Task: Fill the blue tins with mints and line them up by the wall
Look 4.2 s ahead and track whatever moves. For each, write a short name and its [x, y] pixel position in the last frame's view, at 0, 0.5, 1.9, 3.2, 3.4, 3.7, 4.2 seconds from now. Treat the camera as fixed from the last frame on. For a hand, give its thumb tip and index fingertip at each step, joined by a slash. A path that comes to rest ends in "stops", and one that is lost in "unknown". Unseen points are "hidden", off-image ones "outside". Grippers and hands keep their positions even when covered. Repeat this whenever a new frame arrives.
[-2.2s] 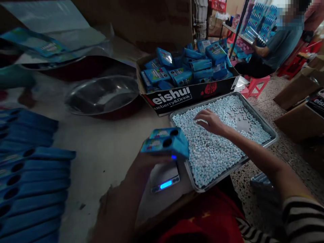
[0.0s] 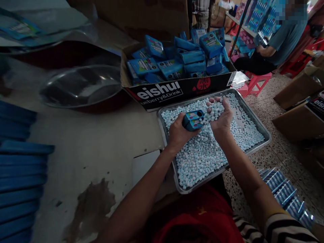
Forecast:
pair of blue mint tins: [194, 121] [194, 123] [182, 129] [183, 131] [183, 130] [188, 131] [192, 135]
handful of pale blue mints: [216, 110] [205, 105] [194, 115] hidden hidden hidden hidden
handful of pale blue mints: hidden hidden hidden hidden [202, 123] [211, 120] [200, 116]
left hand: [199, 130]/[189, 119] [199, 132]/[188, 120] [188, 140]/[177, 124] [192, 142]/[181, 129] [189, 140]/[176, 128] [193, 140]/[180, 129] [198, 145]/[185, 133]
right hand: [223, 96]/[215, 100] [213, 86]/[204, 94] [193, 95]/[192, 102] [192, 128]/[192, 119] [196, 125]/[198, 123] [212, 107]/[209, 113] [198, 99]/[197, 107]

